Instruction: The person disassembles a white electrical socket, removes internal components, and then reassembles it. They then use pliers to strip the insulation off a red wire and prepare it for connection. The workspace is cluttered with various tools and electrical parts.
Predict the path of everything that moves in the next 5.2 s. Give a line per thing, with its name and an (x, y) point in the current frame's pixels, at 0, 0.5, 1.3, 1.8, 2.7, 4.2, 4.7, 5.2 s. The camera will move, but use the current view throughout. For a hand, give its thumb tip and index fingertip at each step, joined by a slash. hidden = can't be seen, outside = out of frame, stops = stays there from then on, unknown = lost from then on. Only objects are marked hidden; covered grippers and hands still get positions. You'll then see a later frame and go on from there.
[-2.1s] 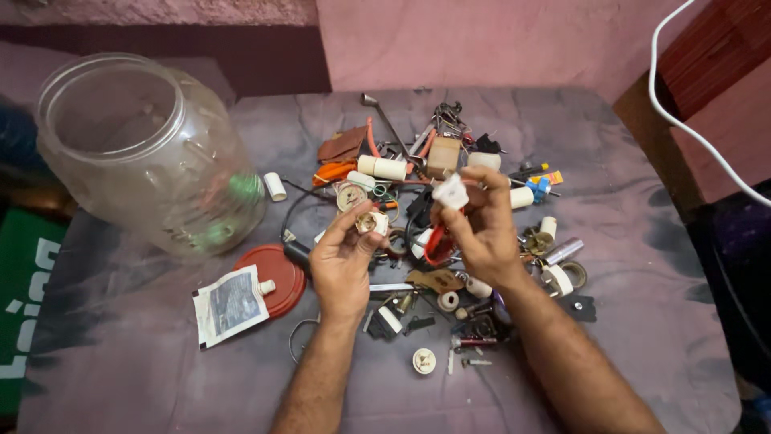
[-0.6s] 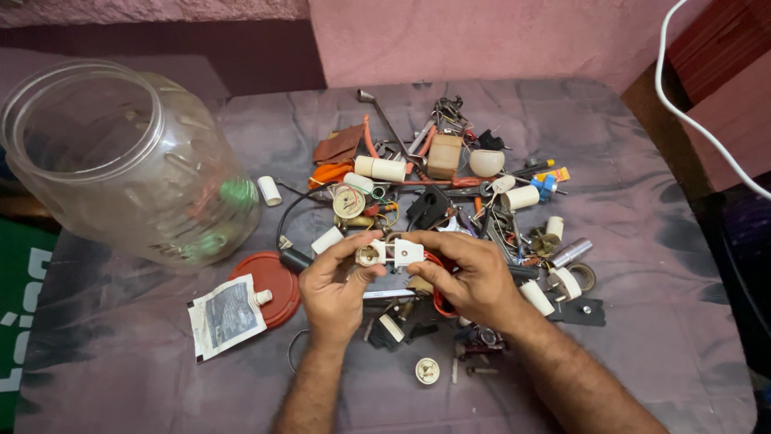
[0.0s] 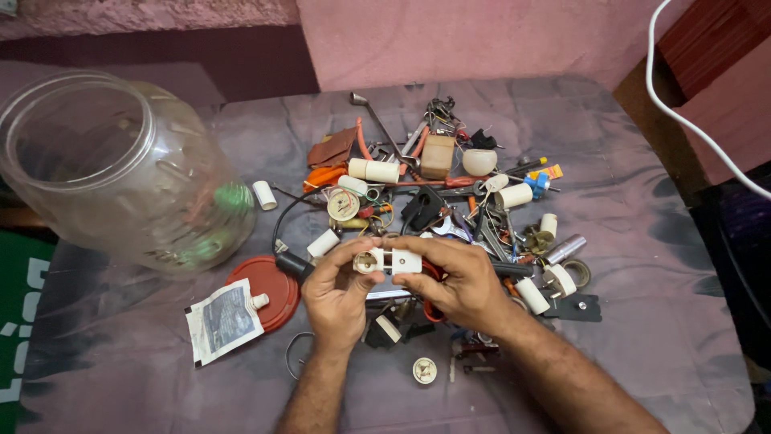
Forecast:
white bulb-socket adapter with brass ring: (369, 260) (364, 249) (406, 268) (410, 269) (412, 271) (431, 306) (450, 326) (435, 296)
white two-pin plug with coiled red wire: (406, 262) (420, 249) (438, 282) (434, 276) (440, 273) (451, 292) (473, 348) (459, 288)
left hand: (381, 273)/(370, 243) (377, 262)/(359, 228) (412, 287)/(402, 250) (416, 284)/(410, 249) (418, 282)/(417, 253) (445, 313)/(431, 278) (463, 334)/(445, 296) (453, 313)/(426, 270)
right hand: (398, 283)/(394, 240) (417, 265)/(409, 232) (427, 299)/(431, 257) (432, 291)/(429, 255) (434, 287)/(430, 251) (441, 293)/(427, 269) (447, 324)/(430, 300) (453, 310)/(429, 273)

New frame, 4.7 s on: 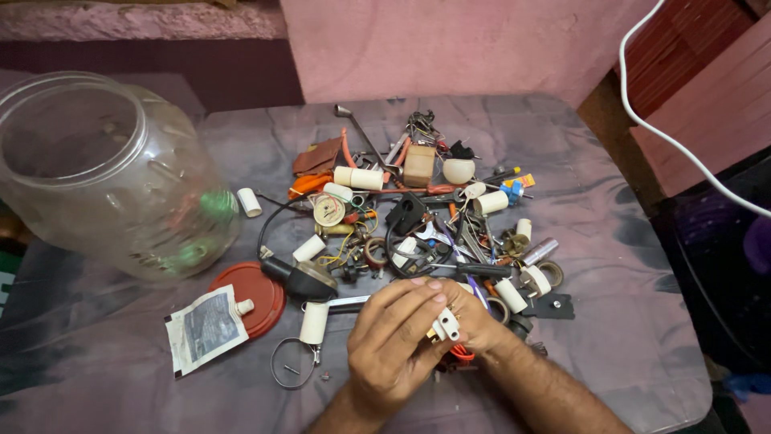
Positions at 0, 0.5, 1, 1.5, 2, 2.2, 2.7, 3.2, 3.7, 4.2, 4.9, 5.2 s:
white bulb-socket adapter with brass ring: (445, 325) (429, 298) (405, 285) (400, 286) (404, 289) (404, 292) (409, 296) (362, 286) (402, 275) stops
white two-pin plug with coiled red wire: (460, 351) (446, 294) (432, 286) (429, 282) (431, 285) (432, 287) (439, 290) (480, 258) (443, 274) (441, 281) (434, 285) (433, 284)
left hand: (456, 333)/(440, 297) (446, 313)/(421, 273) (416, 300)/(408, 268) (410, 297)/(406, 273) (415, 305)/(412, 275) (417, 306)/(412, 278) (419, 308)/(411, 280) (379, 294)/(373, 271) (414, 289)/(404, 252) (397, 286)/(397, 259) (388, 287)/(400, 262) (390, 287)/(402, 263)
right hand: (435, 329)/(417, 307) (442, 314)/(417, 280) (423, 306)/(416, 272) (420, 303)/(410, 272) (426, 304)/(419, 272) (427, 304)/(419, 276) (431, 311)/(426, 277) (466, 279)/(464, 245) (433, 293)/(433, 257) (432, 298)/(435, 259) (425, 300)/(428, 261) (423, 298)/(428, 261)

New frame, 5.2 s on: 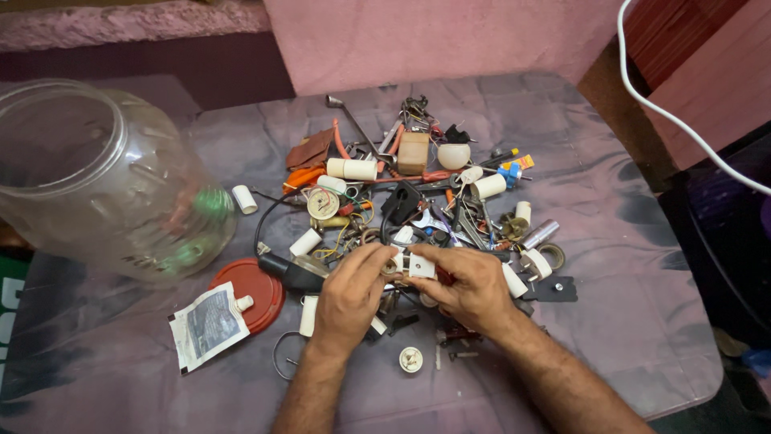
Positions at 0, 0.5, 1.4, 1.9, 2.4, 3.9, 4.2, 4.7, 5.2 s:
white two-pin plug with coiled red wire: (422, 266) (419, 263) (429, 265) (428, 266) (427, 271) (420, 280) (422, 279) (440, 266) (437, 268)
left hand: (379, 272)/(389, 247) (380, 271)/(389, 245) (400, 279)/(392, 252) (400, 273)/(388, 247) (397, 275)/(392, 251) (389, 274)/(383, 245) (389, 274)/(386, 249) (393, 285)/(393, 249) (400, 278)/(403, 259)
right hand: (413, 281)/(416, 244) (411, 278)/(413, 242) (415, 281)/(416, 245) (415, 279)/(422, 244) (411, 284)/(420, 247) (406, 302)/(408, 257) (411, 299)/(412, 258) (421, 284)/(436, 241) (420, 284)/(433, 244)

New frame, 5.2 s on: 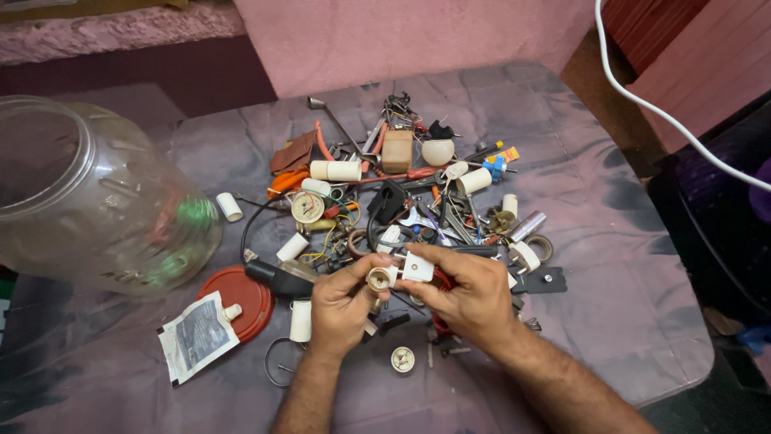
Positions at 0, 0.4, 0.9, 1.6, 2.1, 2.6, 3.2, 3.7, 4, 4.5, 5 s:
white bulb-socket adapter with brass ring: (382, 277) (383, 278) (358, 263) (361, 262) (370, 268) (367, 266) (366, 260) (370, 261) (369, 260) (364, 262) (365, 268)
white two-pin plug with coiled red wire: (418, 268) (413, 264) (420, 259) (400, 295) (402, 293) (397, 287) (393, 279) (397, 276) (392, 281) (394, 274) (399, 278)
left hand: (384, 279)/(386, 260) (385, 278)/(388, 259) (363, 272)/(362, 250) (348, 274)/(374, 251) (371, 283)/(379, 253) (375, 272)/(379, 250) (366, 268)/(370, 243) (371, 266)/(376, 245) (371, 268)/(372, 244) (367, 269)/(364, 241) (371, 281)/(369, 255)
right hand: (402, 285)/(413, 243) (401, 283)/(409, 242) (409, 276)/(413, 242) (386, 320)/(397, 272) (391, 317)/(398, 269) (384, 307)/(391, 260) (376, 299)/(384, 254) (380, 296)/(383, 262) (386, 289)/(390, 260) (381, 295)/(381, 253) (394, 299)/(387, 267)

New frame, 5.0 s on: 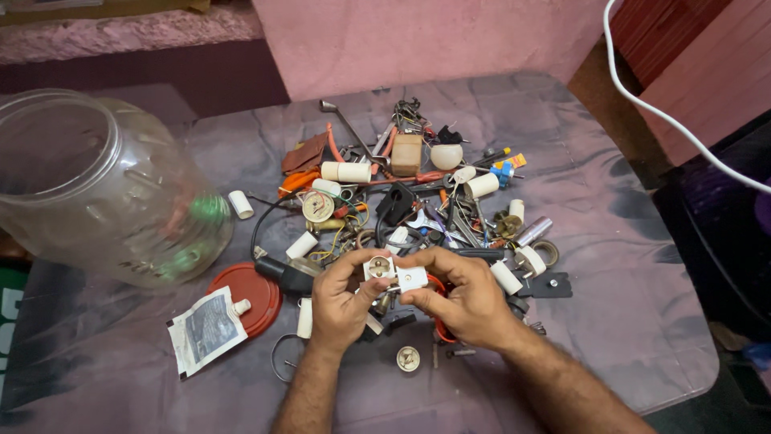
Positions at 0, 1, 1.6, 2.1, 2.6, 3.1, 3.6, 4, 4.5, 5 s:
white bulb-socket adapter with brass ring: (379, 268) (379, 279) (383, 281) (383, 273) (393, 272) (396, 272) (398, 257) (397, 271) (401, 289) (334, 324)
white two-pin plug with coiled red wire: (412, 278) (426, 299) (421, 289) (413, 277) (419, 270) (423, 269) (426, 258) (424, 269) (422, 293) (354, 350)
left hand: (385, 280)/(383, 256) (354, 283)/(392, 272) (380, 297)/(393, 270) (391, 286)/(392, 261) (401, 280)/(394, 253) (402, 283)/(395, 250) (397, 275)/(385, 236) (412, 291)/(400, 250) (393, 297)/(391, 266) (323, 336)/(337, 310)
right hand: (406, 298)/(401, 267) (409, 319)/(422, 274) (407, 307)/(419, 267) (401, 293)/(407, 256) (410, 284)/(415, 252) (412, 285)/(415, 249) (414, 274)/(414, 245) (417, 287)/(410, 251) (435, 277)/(419, 318) (445, 323)/(401, 339)

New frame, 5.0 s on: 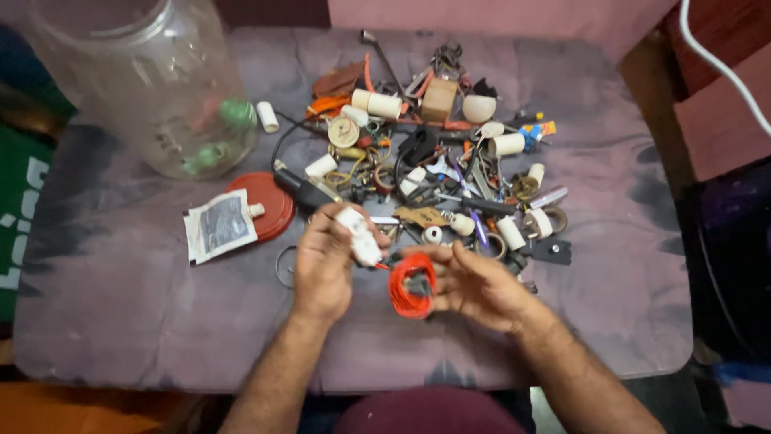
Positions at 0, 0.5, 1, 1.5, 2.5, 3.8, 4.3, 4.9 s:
white bulb-socket adapter with brass ring: (352, 223) (292, 216) (323, 229) (334, 228) (328, 193) (354, 204) (356, 200) hidden
white two-pin plug with coiled red wire: (366, 250) (305, 243) (328, 253) (344, 252) (359, 205) (373, 191) (374, 195) (420, 201)
left hand: (341, 230)/(355, 213) (280, 223)/(299, 205) (314, 233)/(324, 220) (322, 238)/(333, 215) (311, 216)/(338, 170) (398, 220)/(385, 195) (371, 200)/(350, 173) (426, 183)/(420, 173)
right hand: (455, 243)/(408, 254) (475, 244)/(475, 228) (447, 244)/(447, 225) (427, 240)/(428, 224) (433, 223)/(422, 211) (484, 188)/(480, 183) (477, 185)/(477, 181) (434, 194)/(431, 186)

